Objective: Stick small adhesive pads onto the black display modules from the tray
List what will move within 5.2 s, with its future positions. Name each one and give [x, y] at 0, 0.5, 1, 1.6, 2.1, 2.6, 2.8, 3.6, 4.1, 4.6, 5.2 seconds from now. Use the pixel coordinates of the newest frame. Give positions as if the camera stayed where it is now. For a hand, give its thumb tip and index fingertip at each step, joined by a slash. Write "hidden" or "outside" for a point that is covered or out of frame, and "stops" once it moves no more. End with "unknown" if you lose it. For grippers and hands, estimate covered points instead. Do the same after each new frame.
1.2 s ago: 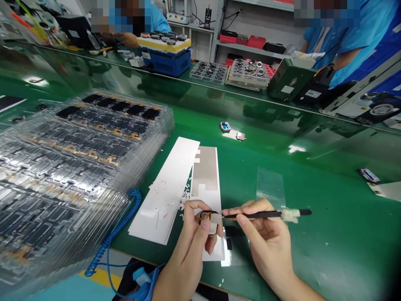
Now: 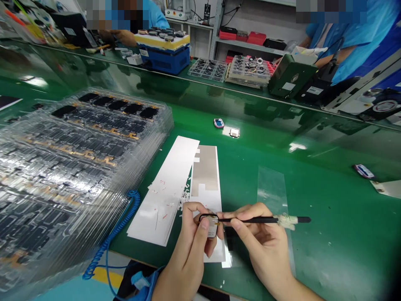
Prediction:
black tweezers with tape wrap: [265, 220] [264, 220] [264, 220] [269, 212] [277, 234] [271, 233] [271, 232] [316, 259] [290, 240] [285, 235] [284, 235]
black display module: [209, 225] [208, 225] [208, 225] [202, 226] [224, 234] [225, 233] [225, 236] [216, 235] [218, 218] stops
left hand: [204, 212]/[206, 219] [205, 212]/[205, 218] [204, 213]/[205, 220] [208, 215]/[201, 221] [228, 231]/[225, 234] [227, 232]/[226, 234] [226, 234]/[228, 234] [224, 230]/[238, 221] [219, 220]/[229, 192] [220, 223]/[227, 191] [218, 220]/[226, 190]
right hand: [234, 220]/[239, 220] [235, 220]/[241, 219] [234, 220]/[240, 220] [242, 211]/[248, 210] [250, 238]/[249, 237] [246, 238]/[246, 237] [245, 236]/[246, 237] [254, 243]/[267, 250] [245, 228]/[253, 232] [242, 224]/[248, 227] [242, 226]/[248, 228]

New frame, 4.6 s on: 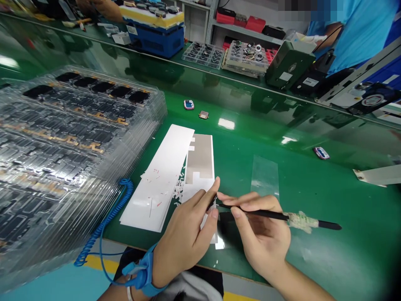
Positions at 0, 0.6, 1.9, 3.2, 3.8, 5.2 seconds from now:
black tweezers with tape wrap: [277, 216] [276, 216] [271, 208] [273, 211] [270, 207] [268, 205]
right hand: [236, 208]/[242, 210] [235, 210]/[241, 211] [235, 205]/[241, 206] [234, 207]/[240, 207] [234, 205]/[240, 205] [233, 202]/[239, 202]

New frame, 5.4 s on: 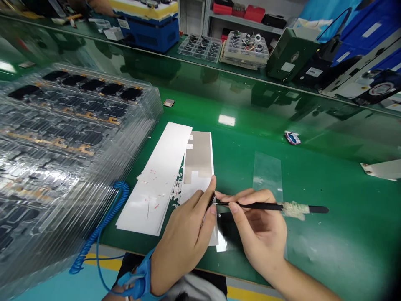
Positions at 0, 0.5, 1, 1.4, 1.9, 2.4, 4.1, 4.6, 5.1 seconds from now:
black tweezers with tape wrap: [271, 207] [272, 210] [276, 212] [274, 216] [274, 215] [278, 210] hidden hidden [222, 225]
black display module: [23, 92] [23, 92] [23, 92] [23, 92] [23, 92] [23, 92] hidden hidden [202, 206]
left hand: [212, 206]/[218, 177] [212, 207]/[218, 177] [214, 207]/[219, 179] [210, 207]/[220, 178] [211, 207]/[219, 178] [211, 207]/[221, 180] [53, 70]/[49, 58] unknown
right hand: [233, 204]/[239, 204] [233, 207]/[238, 207] [235, 207]/[241, 207] [232, 212]/[237, 212] [232, 210]/[236, 210] [240, 206]/[244, 207] unknown

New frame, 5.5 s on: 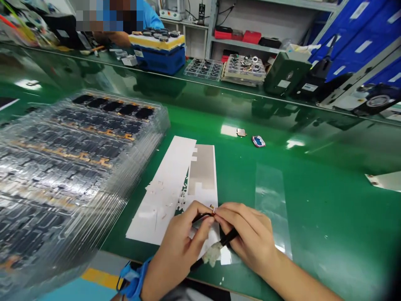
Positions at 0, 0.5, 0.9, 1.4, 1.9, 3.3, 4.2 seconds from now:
black tweezers with tape wrap: [219, 245] [221, 238] [220, 193] [237, 196] [234, 209] [230, 206] [231, 184]
black display module: [204, 217] [207, 217] [222, 240] [202, 225] [204, 222] [204, 222] [200, 211]
left hand: [212, 217]/[214, 223] [212, 217]/[214, 224] [222, 247]/[226, 249] [208, 223]/[211, 225] [208, 218]/[206, 225] [207, 217]/[208, 222] [197, 215]/[205, 204]
right hand: [223, 219]/[215, 212] [223, 213]/[217, 214] [210, 194]/[207, 197] [207, 199]/[211, 207] [213, 215]/[215, 228] [217, 208]/[218, 220] [212, 187]/[212, 189]

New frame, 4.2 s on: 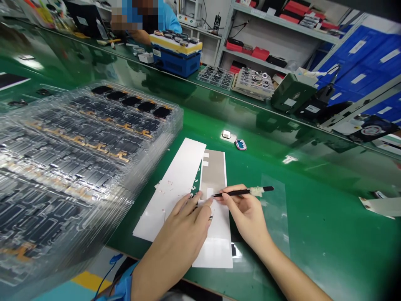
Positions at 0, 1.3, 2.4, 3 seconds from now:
black tweezers with tape wrap: [242, 192] [274, 215] [268, 220] [286, 210]
small gray adhesive pad: hidden [228, 215] [216, 215] hidden
left hand: [205, 220]/[212, 210] [210, 205]/[214, 210] [209, 206]/[216, 214] [219, 220]/[214, 223]
right hand: [223, 194]/[222, 195] [251, 211]/[255, 211] [241, 213]/[246, 214] [255, 207]/[260, 205]

